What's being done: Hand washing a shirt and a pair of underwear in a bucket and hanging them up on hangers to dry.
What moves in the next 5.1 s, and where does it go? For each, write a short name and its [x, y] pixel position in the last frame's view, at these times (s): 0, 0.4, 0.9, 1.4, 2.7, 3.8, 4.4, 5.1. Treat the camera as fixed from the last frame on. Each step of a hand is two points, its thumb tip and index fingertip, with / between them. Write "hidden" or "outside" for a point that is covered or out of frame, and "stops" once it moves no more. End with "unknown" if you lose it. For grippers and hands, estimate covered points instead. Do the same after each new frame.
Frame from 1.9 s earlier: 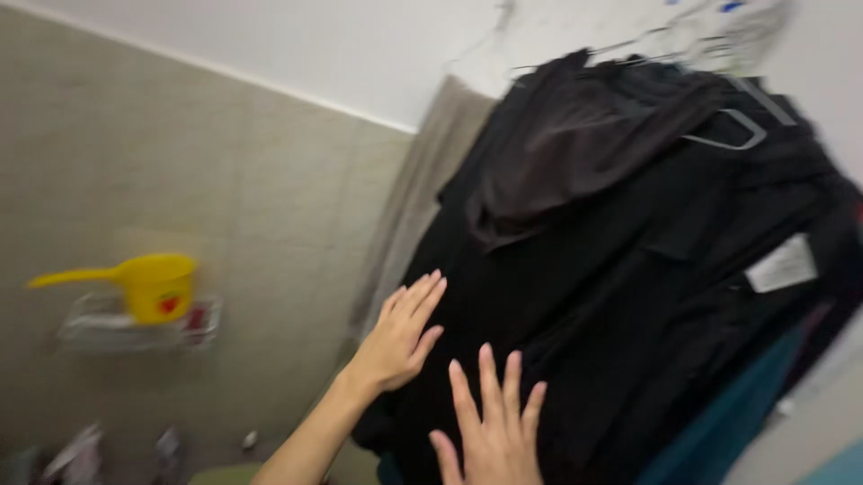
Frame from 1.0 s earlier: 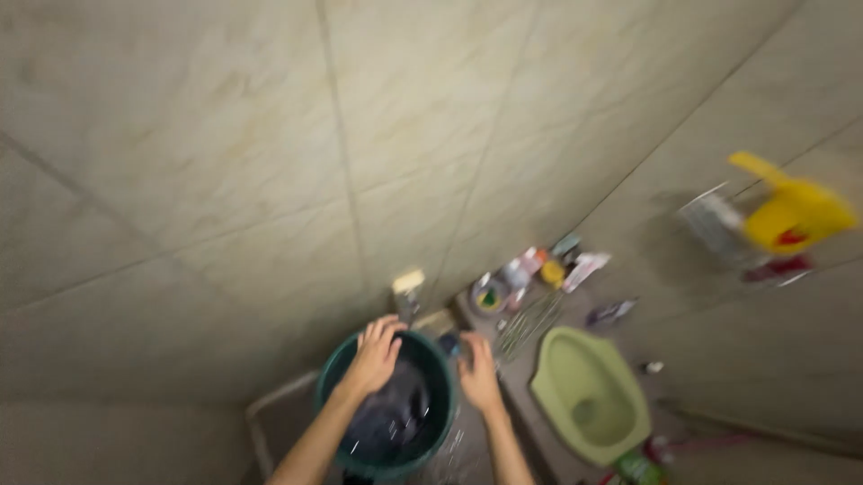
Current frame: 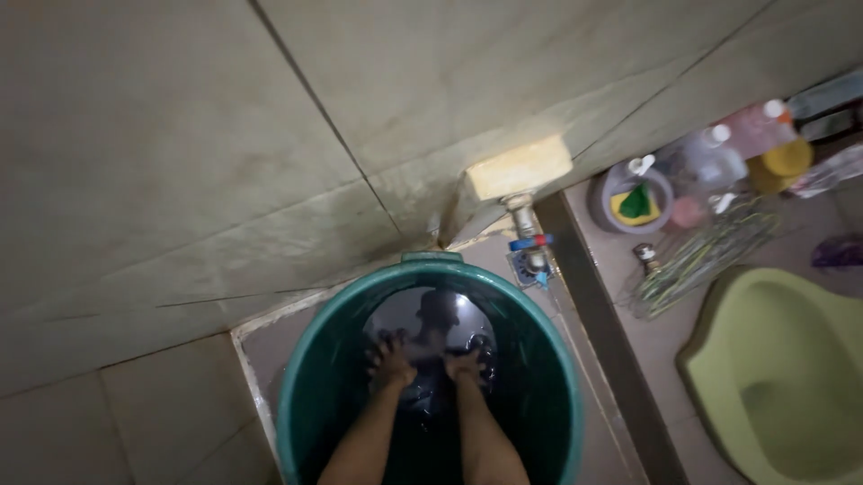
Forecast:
blue-grey shirt: hidden [420, 370] [432, 369] [407, 437] hidden hidden hidden hidden
left hand: [413, 372]/[398, 335] [411, 371]/[399, 353] [403, 380]/[403, 366] [404, 464]/[396, 441] unknown
right hand: [445, 355]/[481, 349] [439, 358]/[453, 352] [464, 373]/[468, 358] [449, 462]/[440, 421] unknown

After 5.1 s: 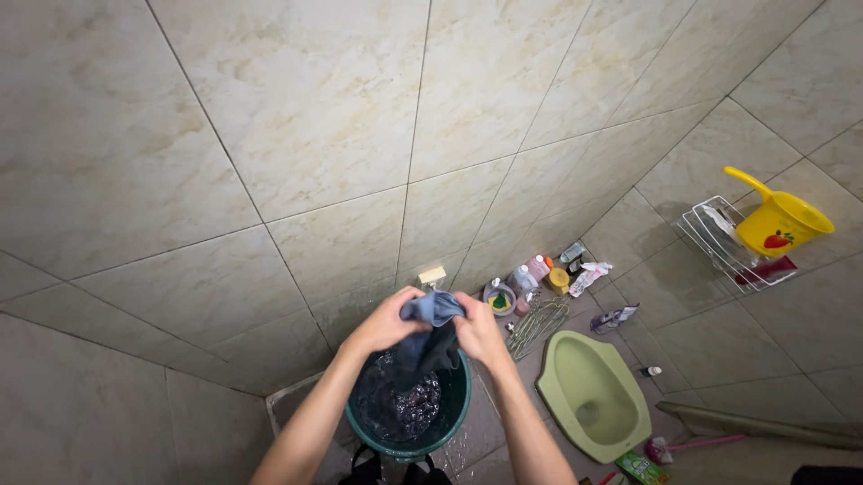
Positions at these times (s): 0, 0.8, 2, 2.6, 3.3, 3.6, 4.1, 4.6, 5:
blue-grey shirt: [429, 331] [460, 309] [448, 312] [457, 330] [436, 336] [431, 339] [448, 304] [433, 297] [448, 291]
left hand: [424, 325]/[429, 304] [426, 317]/[441, 301] [454, 353]/[434, 281] [451, 313]/[461, 300] [419, 332]/[435, 324] [421, 335]/[428, 330] [440, 316]/[449, 306] [441, 285]/[448, 284] [451, 307]/[453, 294]
right hand: [457, 318]/[445, 302] [521, 286]/[518, 263] [451, 312]/[457, 298] [498, 316]/[439, 318] [429, 356]/[430, 348] [440, 355]/[448, 342] [484, 284]/[454, 290] [477, 296]/[435, 292] [434, 323]/[419, 316]

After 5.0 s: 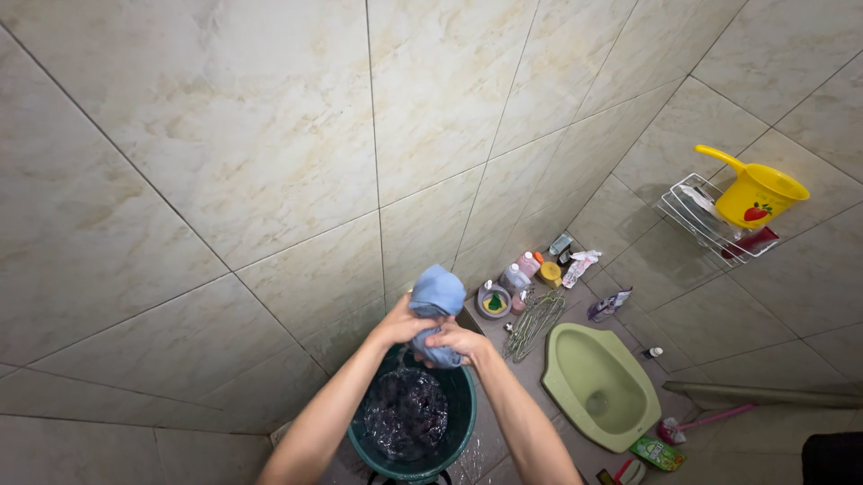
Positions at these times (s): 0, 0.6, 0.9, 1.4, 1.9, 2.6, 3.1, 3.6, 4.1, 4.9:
blue-grey shirt: [437, 307] [440, 305] [444, 304] [448, 350] [443, 363] [423, 346] [412, 300] [413, 315] [405, 310] [434, 324]
left hand: [441, 323]/[443, 310] [441, 313]/[434, 291] [440, 316]/[435, 294] [443, 339]/[453, 333] [437, 347]/[458, 337] [413, 348]/[428, 336] [416, 300]/[410, 282] [427, 328]/[439, 313] [431, 320]/[433, 311] [445, 342]/[452, 333]
right hand: [426, 342]/[412, 336] [414, 343]/[417, 334] [418, 345]/[425, 333] [441, 340]/[406, 354] [461, 371]/[423, 373] [423, 360]/[432, 351] [451, 311]/[446, 305] [418, 352]/[413, 347] [410, 354]/[422, 317] [457, 343]/[420, 343]

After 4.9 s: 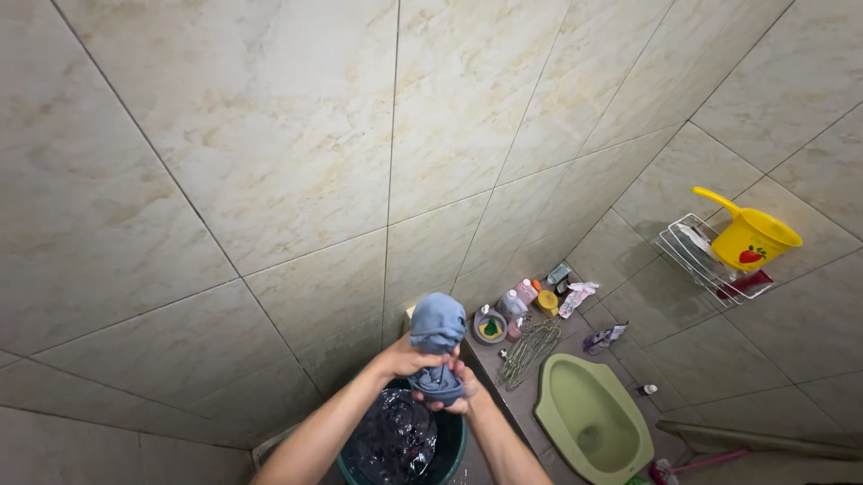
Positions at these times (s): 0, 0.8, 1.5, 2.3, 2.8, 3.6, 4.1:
blue-grey shirt: [437, 341] [445, 325] [444, 369] [408, 369] [428, 336] [439, 343] [439, 322]
left hand: [448, 360]/[455, 351] [442, 339]/[440, 317] [438, 352]/[450, 346] [403, 366]/[408, 361] [426, 338]/[431, 323] [443, 350]/[449, 329] [438, 335]/[429, 313]
right hand: [459, 361]/[422, 360] [407, 379]/[408, 361] [447, 360]/[409, 372] [424, 391]/[426, 372] [467, 320]/[440, 337] [411, 377]/[411, 362] [416, 364]/[425, 360]

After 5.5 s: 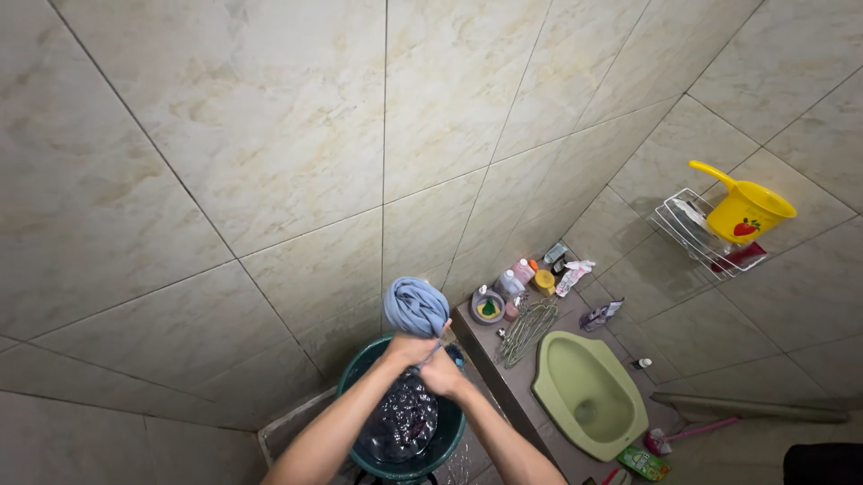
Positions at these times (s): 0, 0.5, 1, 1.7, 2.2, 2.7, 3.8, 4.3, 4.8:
blue-grey shirt: [417, 311] [417, 310] [433, 314] [503, 331] [457, 318] [463, 324] [448, 332] [460, 331] [443, 332]
left hand: [445, 332]/[443, 323] [451, 321]/[440, 301] [448, 330]/[450, 322] [434, 337]/[441, 322] [456, 294]/[459, 279] [407, 302]/[405, 261] [380, 319]/[378, 307] [381, 293]/[386, 290] [397, 281]/[399, 267]
right hand: [413, 363]/[406, 342] [430, 352]/[439, 319] [465, 332]/[467, 315] [597, 269]/[591, 261] [480, 337]/[496, 302] [560, 294]/[552, 287] [518, 307]/[507, 290] [553, 292]/[547, 288] [516, 311]/[513, 308]

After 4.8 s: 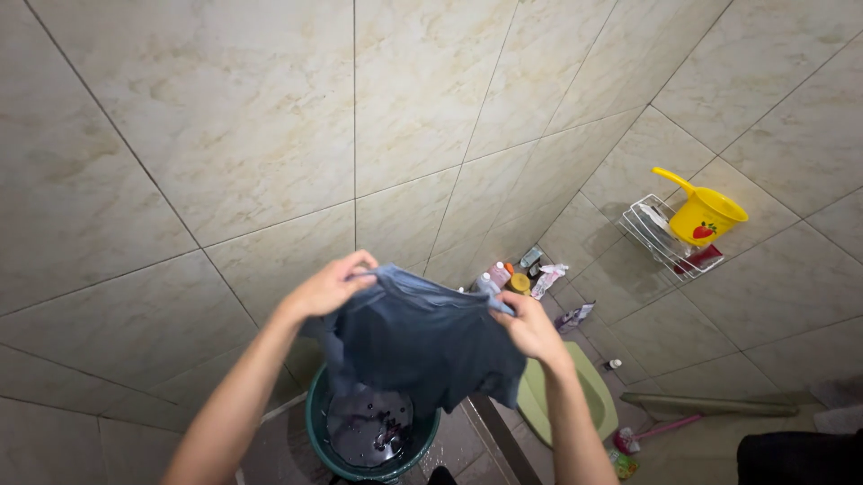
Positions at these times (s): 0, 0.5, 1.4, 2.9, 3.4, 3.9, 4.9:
blue-grey shirt: [421, 339] [451, 333] [474, 341] hidden hidden [540, 308] [537, 354]
wire clothes hanger: hidden hidden hidden [516, 293] [564, 295] [566, 279] [574, 308]
left hand: [375, 288]/[376, 274] [468, 315]/[468, 309] [490, 330]/[496, 335] unknown
right hand: [493, 318]/[490, 314] [458, 349]/[481, 312] [510, 321]/[503, 312] [502, 304]/[507, 300] [561, 292]/[559, 290] [554, 295]/[543, 288] [581, 348]/[582, 332]

